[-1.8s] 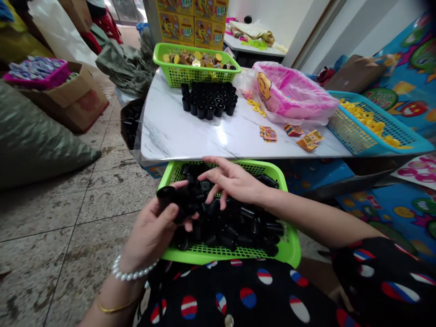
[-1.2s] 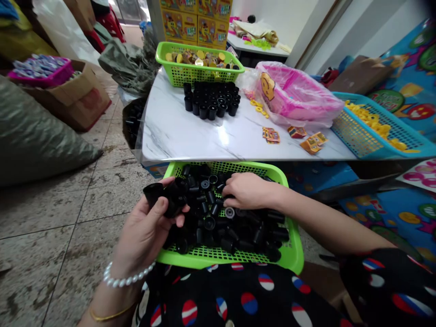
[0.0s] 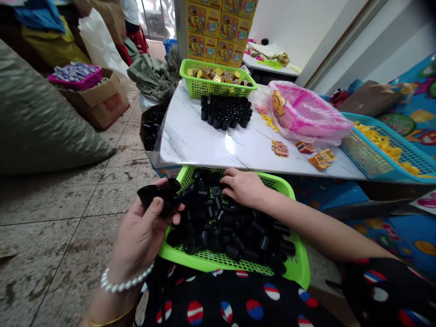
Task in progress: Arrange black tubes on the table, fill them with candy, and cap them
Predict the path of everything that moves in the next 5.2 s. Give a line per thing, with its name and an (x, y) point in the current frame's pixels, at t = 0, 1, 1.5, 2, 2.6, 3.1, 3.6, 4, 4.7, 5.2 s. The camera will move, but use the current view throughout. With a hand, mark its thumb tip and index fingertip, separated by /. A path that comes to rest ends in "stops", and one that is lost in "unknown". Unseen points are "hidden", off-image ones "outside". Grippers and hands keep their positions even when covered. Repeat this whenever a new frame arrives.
bunch of black tubes: (161, 196) (187, 207) (179, 219) (172, 208) (180, 212) (180, 215) (183, 216) (189, 222) (192, 224) (192, 216)
black plastic tube: hidden hidden hidden hidden (207, 191) (210, 202) (212, 203) (202, 214) hidden hidden
left hand: (170, 198)/(165, 181) (197, 212)/(191, 192) (187, 228)/(180, 205) (179, 206)/(178, 194) (189, 207)/(187, 198) (189, 212)/(185, 203) (191, 214)/(186, 205) (202, 224)/(197, 212) (200, 220)/(200, 213) (213, 227)/(208, 229)
right hand: (225, 189)/(223, 184) (211, 201)/(205, 203) (211, 273)/(192, 226) (207, 184)/(201, 180) (211, 203)/(203, 183) (213, 212)/(206, 195) (213, 215)/(208, 196) (203, 244)/(197, 203) (197, 189)/(196, 180) (200, 208)/(180, 196)

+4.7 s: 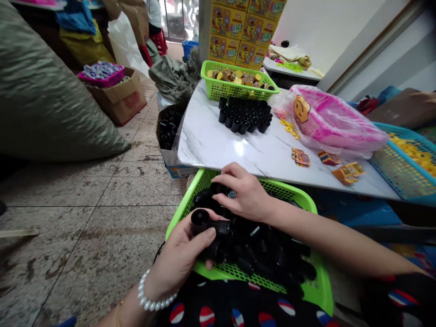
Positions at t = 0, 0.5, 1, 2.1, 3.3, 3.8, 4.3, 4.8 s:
bunch of black tubes: (210, 233) (213, 225) (208, 231) (223, 173) (202, 130) (214, 106) hidden hidden
left hand: (219, 229)/(217, 221) (233, 239)/(227, 240) (236, 244)/(229, 228) (221, 168)/(223, 164) (211, 136)/(208, 125) (219, 101)/(217, 99) (231, 191)/(233, 187) (231, 225)/(226, 202)
right hand: (215, 195)/(213, 185) (224, 219)/(203, 204) (209, 242)/(195, 219) (255, 129)/(253, 117) (256, 135)/(259, 132) (261, 150)/(261, 149) (266, 204)/(261, 201) (258, 211)/(258, 215)

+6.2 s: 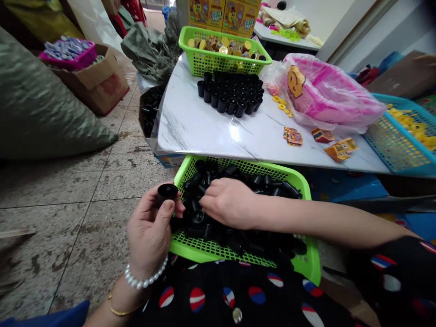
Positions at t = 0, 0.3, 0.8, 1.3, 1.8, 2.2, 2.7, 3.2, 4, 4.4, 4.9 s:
bunch of black tubes: (168, 193) (179, 195) (176, 191) (184, 196) (199, 210) (197, 212) (186, 215) (174, 218) (192, 214) (200, 209) (199, 213)
left hand: (172, 200)/(170, 188) (185, 201)/(181, 184) (183, 197)/(179, 183) (192, 202)/(188, 187) (209, 215)/(208, 200) (206, 217)/(207, 200) (179, 216)/(191, 219) (187, 205)/(180, 187) (205, 208)/(205, 194) (209, 215)/(209, 194) (212, 220)/(210, 203)
right hand: (205, 210)/(210, 210) (197, 219)/(197, 220) (214, 192)/(207, 191) (206, 206)/(203, 204) (217, 201)/(218, 190) (217, 205)/(210, 186) (198, 203)/(199, 203) (202, 191)/(199, 186) (223, 198)/(228, 192) (218, 198)/(207, 203) (215, 216)/(196, 190)

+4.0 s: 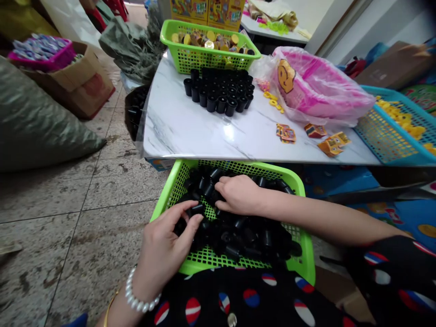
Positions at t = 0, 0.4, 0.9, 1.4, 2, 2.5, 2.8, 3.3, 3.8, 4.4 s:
bunch of black tubes: (184, 225) (192, 221) (189, 227) (191, 229) (183, 238) (166, 239) (156, 233) (160, 229) (185, 217) (189, 220)
black plastic tube: hidden hidden hidden hidden hidden hidden hidden hidden (204, 194) (203, 203)
left hand: (197, 217)/(197, 202) (202, 226)/(201, 203) (205, 231)/(201, 213) (203, 232)/(202, 209) (198, 233)/(200, 225) (184, 230)/(192, 224) (172, 221)/(180, 218) (179, 217)/(186, 215) (197, 219)/(192, 204) (202, 225)/(199, 216)
right hand: (217, 202)/(223, 196) (210, 207)/(199, 213) (207, 230)/(183, 205) (208, 227)/(184, 204) (200, 298)/(180, 215) (190, 191)/(186, 189) (205, 174)/(198, 177) (209, 203)/(220, 200) (204, 207)/(199, 193) (203, 211)/(186, 190)

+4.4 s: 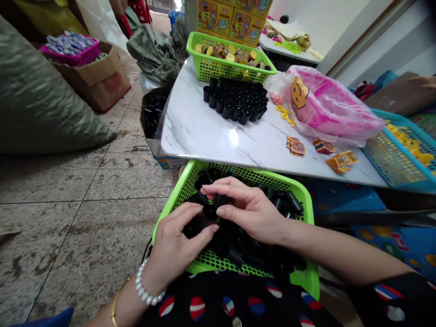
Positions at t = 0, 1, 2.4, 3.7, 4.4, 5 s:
bunch of black tubes: (202, 217) (199, 221) (195, 81) (205, 82) stops
left hand: (212, 225)/(210, 215) (213, 226)/(215, 215) (201, 71)/(198, 66) (202, 86)/(197, 79) (198, 179)/(204, 174) (205, 186)/(206, 179)
right hand: (218, 210)/(205, 188) (217, 233)/(201, 204) (262, 126)/(264, 113) (261, 126)/(261, 117) (211, 196)/(207, 193) (258, 195)/(243, 188)

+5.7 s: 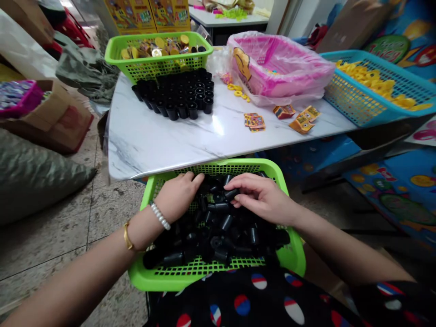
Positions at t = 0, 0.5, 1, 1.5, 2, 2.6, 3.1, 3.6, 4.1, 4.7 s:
bunch of black tubes: hidden (204, 252) (170, 251) (176, 238) (160, 236) (166, 244) (169, 265) (172, 259) (177, 252) (162, 255)
left hand: (189, 189)/(200, 182) (204, 264)/(215, 233) (178, 247)/(185, 240) (188, 238)/(178, 221) (174, 230)/(174, 210) (179, 240)/(178, 222) (192, 260)/(200, 238) (191, 256)/(192, 226) (190, 254)/(190, 222) (179, 248)/(180, 236)
right hand: (239, 198)/(226, 190) (225, 250)/(204, 231) (186, 205)/(192, 199) (193, 225)/(182, 216) (192, 200)/(192, 197) (175, 217)/(179, 204) (191, 267)/(157, 253) (195, 243)/(170, 225) (196, 222)/(187, 215) (197, 207)/(189, 204)

